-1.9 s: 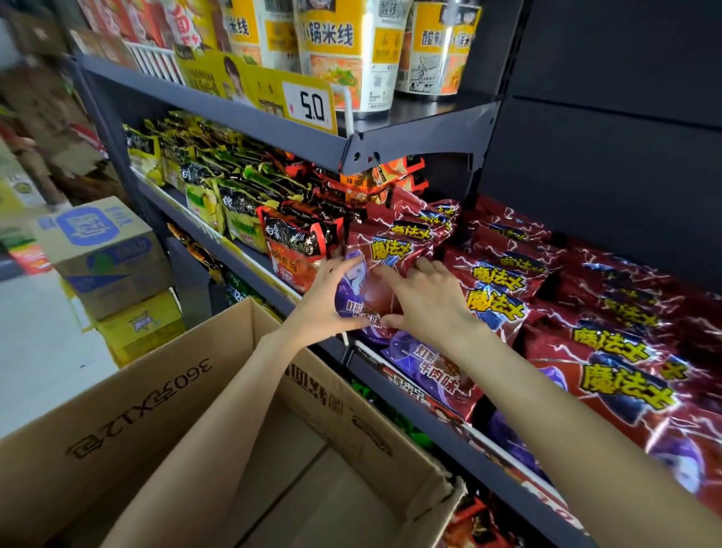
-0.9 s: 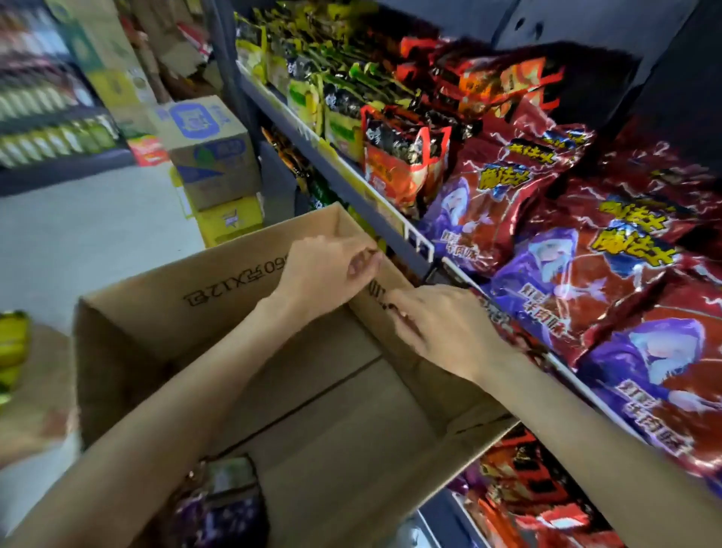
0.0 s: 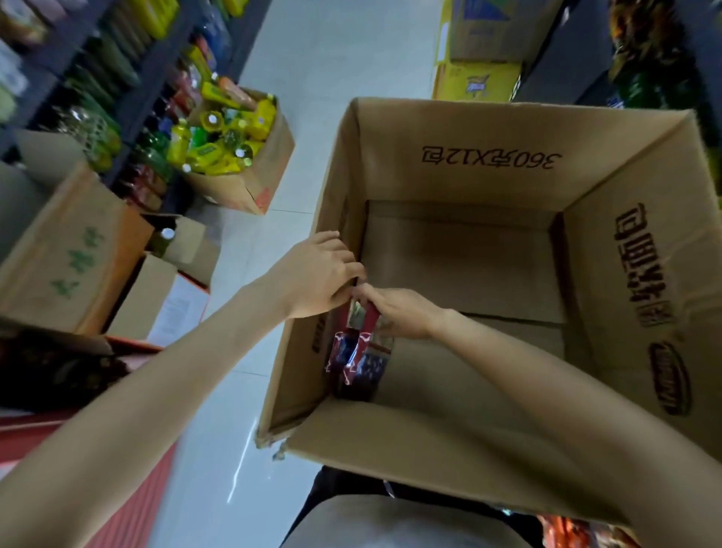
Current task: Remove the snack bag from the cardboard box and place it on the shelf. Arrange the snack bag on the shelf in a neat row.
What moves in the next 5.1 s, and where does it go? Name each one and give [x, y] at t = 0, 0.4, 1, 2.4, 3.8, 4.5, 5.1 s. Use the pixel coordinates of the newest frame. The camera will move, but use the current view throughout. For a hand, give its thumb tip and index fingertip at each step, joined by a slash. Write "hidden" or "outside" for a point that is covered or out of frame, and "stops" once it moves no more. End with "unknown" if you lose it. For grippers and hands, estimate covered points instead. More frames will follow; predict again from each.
dark red snack bag: [342, 362] [362, 355] [529, 297] outside outside outside outside
dark red snack bag: [365, 359] [380, 362] [522, 303] outside outside outside outside
left hand: [359, 286]/[366, 272] [381, 315]/[373, 279] [471, 268]/[501, 239] outside outside outside unknown
right hand: [369, 334]/[351, 290] [389, 341]/[382, 324] [550, 260]/[571, 230] unknown

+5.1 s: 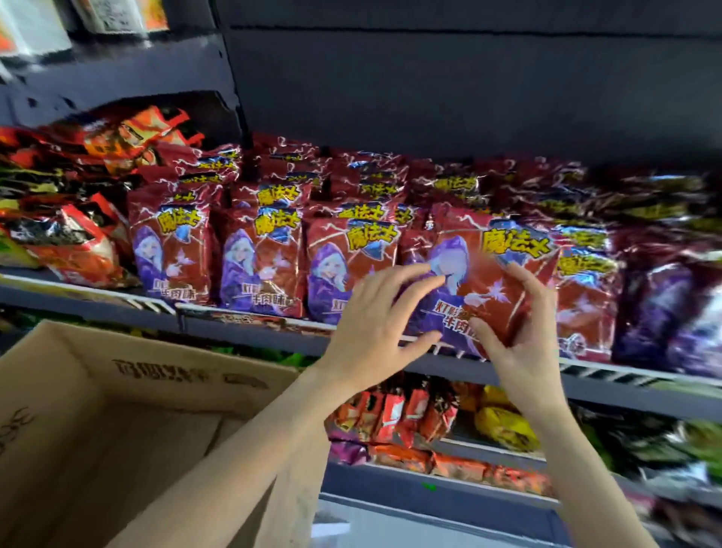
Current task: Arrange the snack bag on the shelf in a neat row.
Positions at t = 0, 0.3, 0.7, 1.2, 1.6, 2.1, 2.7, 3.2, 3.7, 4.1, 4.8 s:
dark red snack bag: [483, 282] [470, 278] [443, 293] stops
dark red snack bag: [583, 307] [583, 307] [601, 296] [586, 283] [576, 304] stops
dark red snack bag: hidden hidden hidden hidden hidden hidden [696, 181] [677, 184] [682, 183] [678, 178] [570, 172]
left hand: [437, 327]/[433, 273] [452, 328]/[448, 261] [546, 343]/[542, 288] [565, 331]/[563, 273] [559, 291]/[561, 267] [692, 214]/[696, 212] [678, 171]/[686, 154] [671, 172]/[681, 150] [688, 169]/[674, 162] [681, 158]/[667, 154] [575, 170]/[574, 153]
right hand: [468, 312]/[507, 262] [477, 310]/[490, 257] [592, 326]/[618, 269] [597, 318]/[609, 258] [569, 336]/[586, 278] outside outside outside outside/[721, 167] outside/[714, 168] [679, 172]/[627, 164]

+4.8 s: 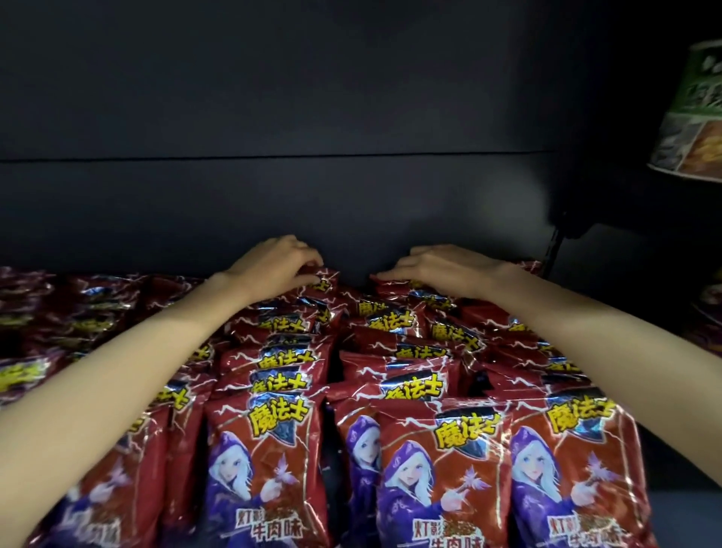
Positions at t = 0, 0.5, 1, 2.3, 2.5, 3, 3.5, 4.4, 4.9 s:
dark red snack bag: [310, 282] [314, 282] [343, 273] hidden hidden [319, 278] stops
dark red snack bag: hidden hidden hidden hidden hidden [185, 291] [191, 298] [233, 288] [226, 291]
left hand: [321, 277]/[325, 258] [331, 271]/[324, 261] [355, 251]/[344, 238] [180, 274]/[195, 258] [164, 269]/[186, 257] [192, 279]/[197, 275] [209, 285]/[216, 283] [258, 271]/[267, 271] [239, 296]/[249, 280]
right hand: [424, 270]/[372, 267] [367, 291]/[364, 277] [379, 311]/[369, 303] [297, 265]/[280, 260] [266, 268]/[261, 256] [259, 304]/[259, 294] [227, 340]/[247, 300] [242, 338]/[254, 299] [243, 340]/[255, 300]

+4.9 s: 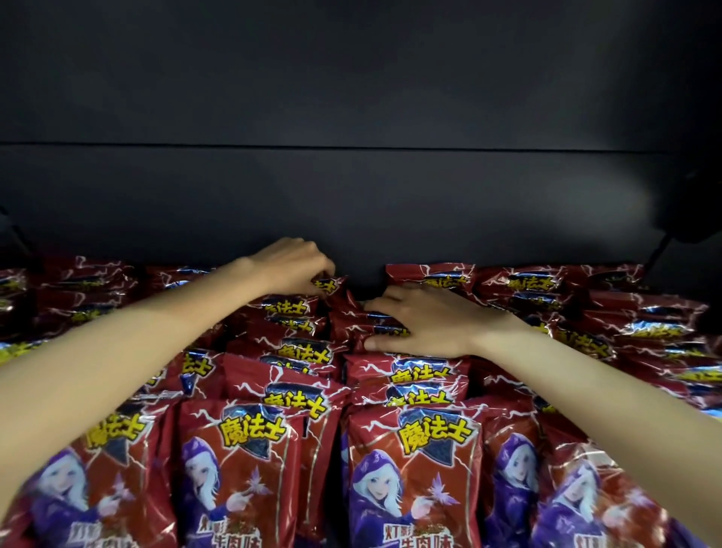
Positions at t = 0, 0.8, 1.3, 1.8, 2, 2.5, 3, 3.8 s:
dark red snack bag: [316, 287] [348, 286] [344, 286] [330, 282] hidden hidden hidden hidden
dark red snack bag: hidden hidden hidden hidden [193, 283] [192, 286] [253, 282] [171, 283]
left hand: [329, 292]/[335, 275] [350, 288]/[362, 269] [348, 274]/[354, 260] [234, 257]/[245, 248] [187, 269]/[205, 250] [196, 275]/[204, 274] [259, 272]/[258, 266] [108, 268]/[134, 257]
right hand: [363, 342]/[357, 298] [361, 342]/[357, 300] [362, 342]/[356, 299] [352, 294]/[357, 277] [314, 270]/[303, 256] [241, 317]/[257, 291] [248, 332]/[255, 297] [208, 293]/[220, 271]

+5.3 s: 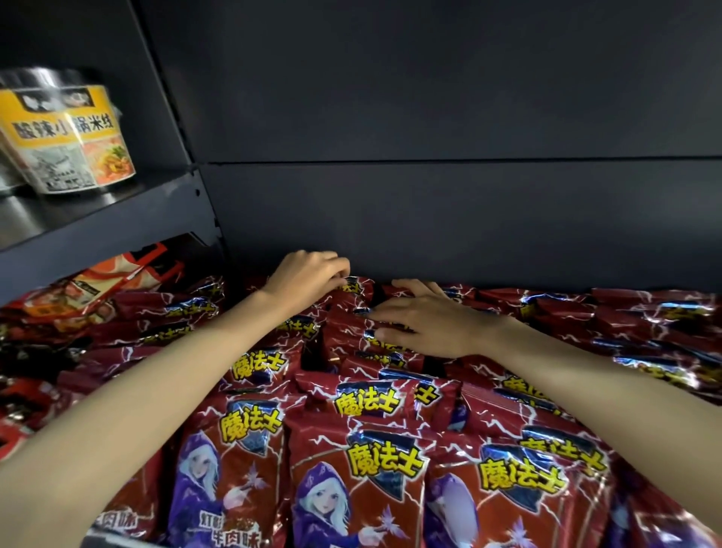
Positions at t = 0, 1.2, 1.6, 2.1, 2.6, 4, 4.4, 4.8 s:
dark red snack bag: hidden hidden hidden hidden hidden [712, 308] [683, 310] [675, 310]
left hand: [346, 281]/[341, 275] [652, 320]/[658, 319] outside outside outside [699, 313]/[695, 303] [652, 324]/[640, 308] [641, 324]/[635, 314]
right hand: [376, 331]/[363, 313] outside outside outside outside outside outside outside/[703, 332]

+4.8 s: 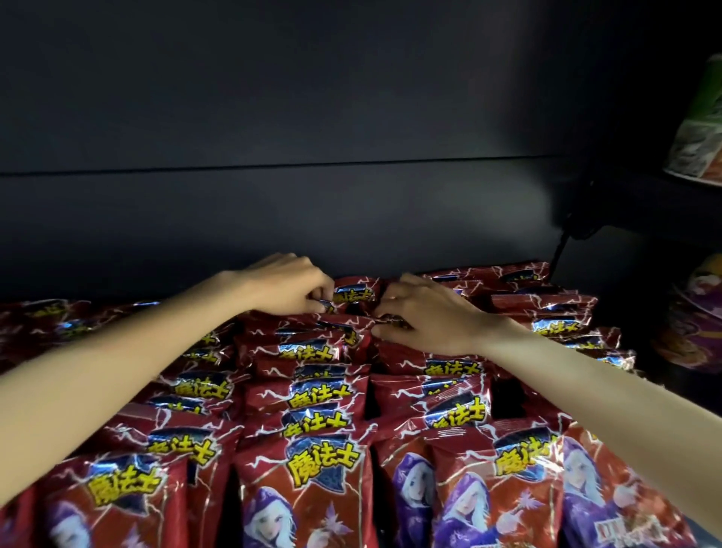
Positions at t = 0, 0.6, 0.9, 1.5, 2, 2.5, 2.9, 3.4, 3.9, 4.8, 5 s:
dark red snack bag: [346, 294] [347, 297] [350, 299] [349, 299] [329, 302] hidden hidden hidden hidden hidden hidden
left hand: [327, 309]/[329, 301] [351, 295]/[351, 286] [355, 307]/[358, 281] [344, 302]/[349, 286] [283, 243]/[287, 248] [191, 314]/[204, 301] [193, 331]/[212, 322] [208, 324]/[214, 317] [243, 305]/[242, 308] [241, 317]/[269, 298] [230, 308]/[242, 285]
right hand: [370, 328]/[371, 308] [360, 361]/[349, 338] [364, 359]/[352, 335] [362, 347]/[353, 325] [350, 344]/[349, 321] [268, 324]/[277, 290] [254, 350]/[250, 344] [252, 353]/[248, 348] [250, 354]/[247, 350] [254, 352]/[250, 345] [257, 348]/[251, 340]

